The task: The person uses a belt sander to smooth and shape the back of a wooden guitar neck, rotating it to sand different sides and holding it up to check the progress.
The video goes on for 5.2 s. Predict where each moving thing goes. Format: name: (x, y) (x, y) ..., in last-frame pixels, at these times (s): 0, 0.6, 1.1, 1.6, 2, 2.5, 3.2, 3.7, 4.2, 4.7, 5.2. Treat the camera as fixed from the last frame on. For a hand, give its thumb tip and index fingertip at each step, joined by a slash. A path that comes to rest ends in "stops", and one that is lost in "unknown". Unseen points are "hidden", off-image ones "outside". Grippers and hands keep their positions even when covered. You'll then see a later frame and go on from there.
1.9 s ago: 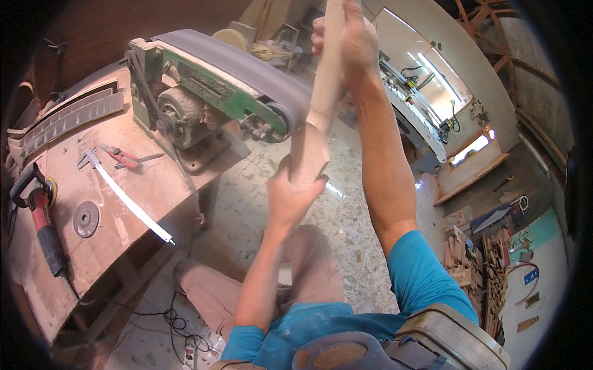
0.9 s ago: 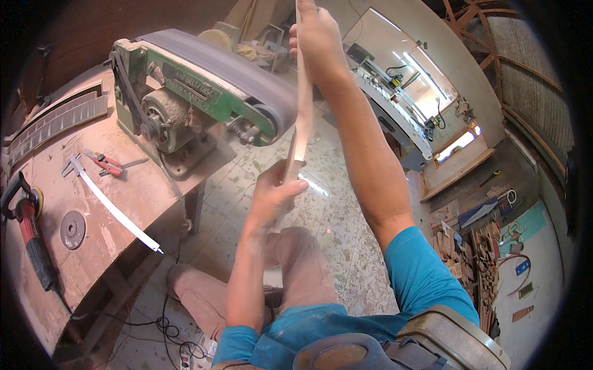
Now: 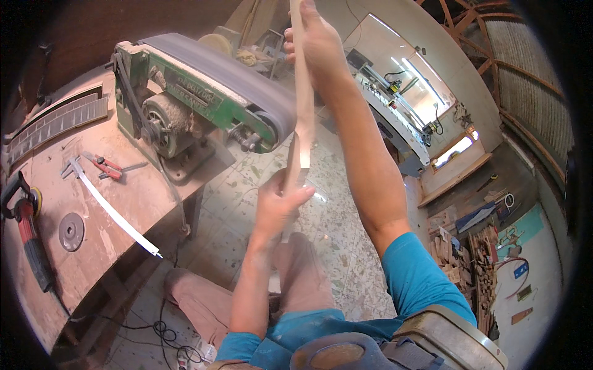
wooden guitar neck with blue vine inlay: (303, 67) (315, 65) (382, 75) (288, 101) (222, 96) (174, 81) (211, 103) (211, 106) (214, 115) (208, 105) (211, 110)
left hand: (313, 187)/(302, 174) (307, 178)/(316, 166) (336, 171)/(341, 141) (171, 90)/(167, 73) (141, 144)/(130, 114) (83, 159)/(77, 113) (94, 194)/(67, 176) (106, 189)/(61, 158) (96, 179)/(93, 221) (102, 181)/(67, 171) (99, 186)/(79, 207)
right hand: (308, 1)/(291, 21) (305, 21)/(315, 33) (381, 85)/(363, 95) (350, 133)/(317, 106) (295, 99)/(272, 79) (242, 82)/(225, 58) (288, 100)/(270, 71) (271, 97)/(282, 63) (295, 104)/(263, 85) (280, 110)/(269, 71) (291, 110)/(265, 76)

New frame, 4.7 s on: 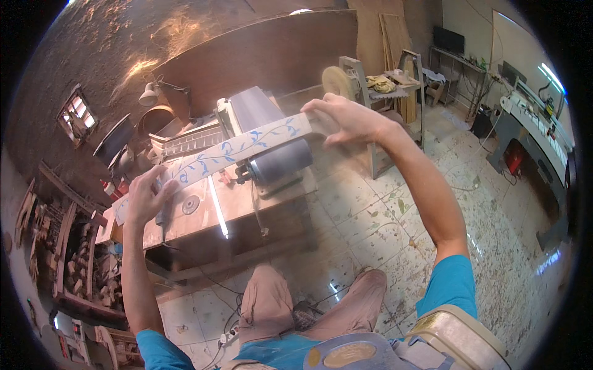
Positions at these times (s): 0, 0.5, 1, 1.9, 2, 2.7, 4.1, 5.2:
wooden guitar neck with blue vine inlay: (236, 150) (239, 153) (258, 140) (315, 121) (315, 122) (322, 117) (296, 121) (259, 140)
left hand: (175, 184)/(166, 177) (173, 185)/(170, 191) (173, 182)/(164, 187) (240, 158)/(234, 154) (239, 157)/(234, 158) (238, 147)/(231, 148) (211, 150)/(202, 154) (176, 189)/(174, 181)
right hand: (328, 145)/(306, 110) (337, 144)/(313, 114) (358, 128)/(337, 102) (409, 102)/(395, 90) (410, 101)/(395, 91) (404, 94)/(397, 87) (381, 94)/(377, 81) (349, 113)/(338, 97)

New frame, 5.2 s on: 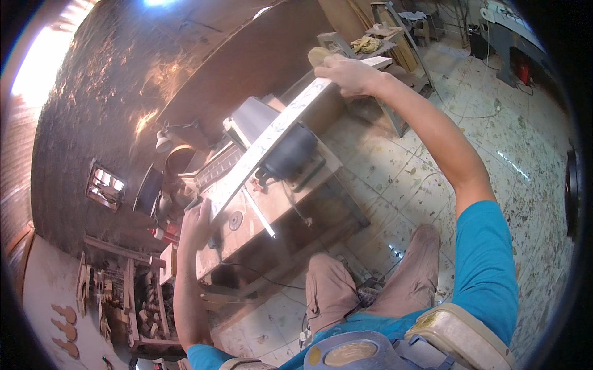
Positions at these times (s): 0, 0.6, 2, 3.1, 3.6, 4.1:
wooden guitar neck with blue vine inlay: (269, 141) (253, 152) (241, 165) (297, 119) (285, 140) (302, 111)
left hand: (215, 208)/(211, 203) (189, 217)/(190, 223) (177, 220)/(178, 227) (362, 248)/(361, 234) (224, 181)/(220, 170) (241, 160)/(241, 162)
right hand: (339, 84)/(322, 74) (321, 101)/(300, 89) (306, 107)/(292, 99) (307, 181)/(301, 164) (311, 137)/(288, 131) (336, 98)/(314, 93)

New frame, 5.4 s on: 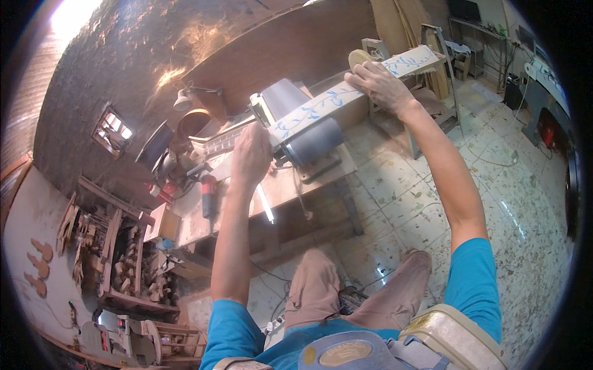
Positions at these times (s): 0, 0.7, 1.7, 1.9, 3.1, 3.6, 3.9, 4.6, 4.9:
wooden guitar neck with blue vine inlay: (335, 98) (331, 102) (335, 102) (333, 104) (326, 105) (331, 110) (330, 102) (314, 116) (311, 114)
left hand: (267, 135)/(263, 138) (271, 145)/(264, 145) (269, 143)/(267, 141) (270, 143)/(266, 144) (266, 137)/(260, 141) (262, 140)/(268, 147) (259, 139)/(256, 143) (232, 159)/(237, 173) (223, 163)/(220, 169)
right hand: (359, 83)/(350, 76) (357, 89)/(349, 84) (363, 88)/(355, 85) (360, 88)/(352, 86) (353, 85)/(351, 79) (392, 94)/(379, 84) (402, 76)/(388, 62) (411, 83)/(394, 71) (392, 69)/(386, 56)

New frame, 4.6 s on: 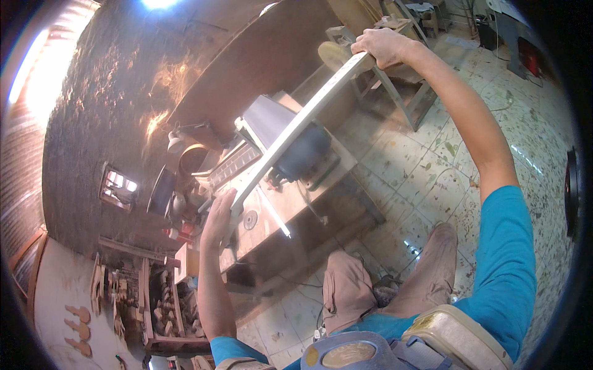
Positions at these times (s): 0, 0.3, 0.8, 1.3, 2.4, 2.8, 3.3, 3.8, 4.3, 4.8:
wooden guitar neck with blue vine inlay: (296, 125) (292, 124) (280, 144) (267, 152) (265, 163) (257, 167) (251, 191) (250, 234) (250, 204) (246, 216)
left hand: (231, 189)/(241, 201) (224, 196)/(223, 202) (215, 216)/(227, 220) (201, 231)/(205, 235) (201, 234)/(208, 244) (197, 232)/(199, 236) (147, 264)/(159, 255) (213, 245)/(238, 216) (221, 191)/(247, 179) (224, 191)/(242, 183)
right hand: (382, 60)/(362, 54) (358, 53)/(347, 42) (364, 80)/(339, 73) (322, 83)/(311, 75) (337, 96)/(322, 91) (322, 91)/(313, 82) (414, 147)/(407, 137) (379, 268)/(375, 257) (339, 303)/(339, 259) (308, 311)/(304, 257)

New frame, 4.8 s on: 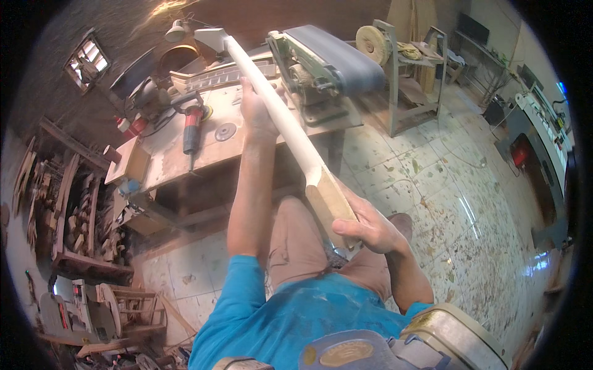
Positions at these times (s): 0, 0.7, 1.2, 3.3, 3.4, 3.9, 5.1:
wooden guitar neck with blue vine inlay: (273, 104) (268, 90) (323, 90) (379, 121) (379, 121) (383, 122) (392, 124)
left hand: (240, 77)/(266, 79) (246, 78)/(271, 89) (314, 98)/(334, 111) (386, 164)/(386, 150) (386, 165)/(386, 150) (388, 165)/(392, 154) (391, 163)/(385, 152)
right hand: (334, 228)/(324, 171) (327, 223)/(321, 186) (419, 121)/(390, 110) outside/(377, 4) outside/(377, 3) outside/(382, 6) outside

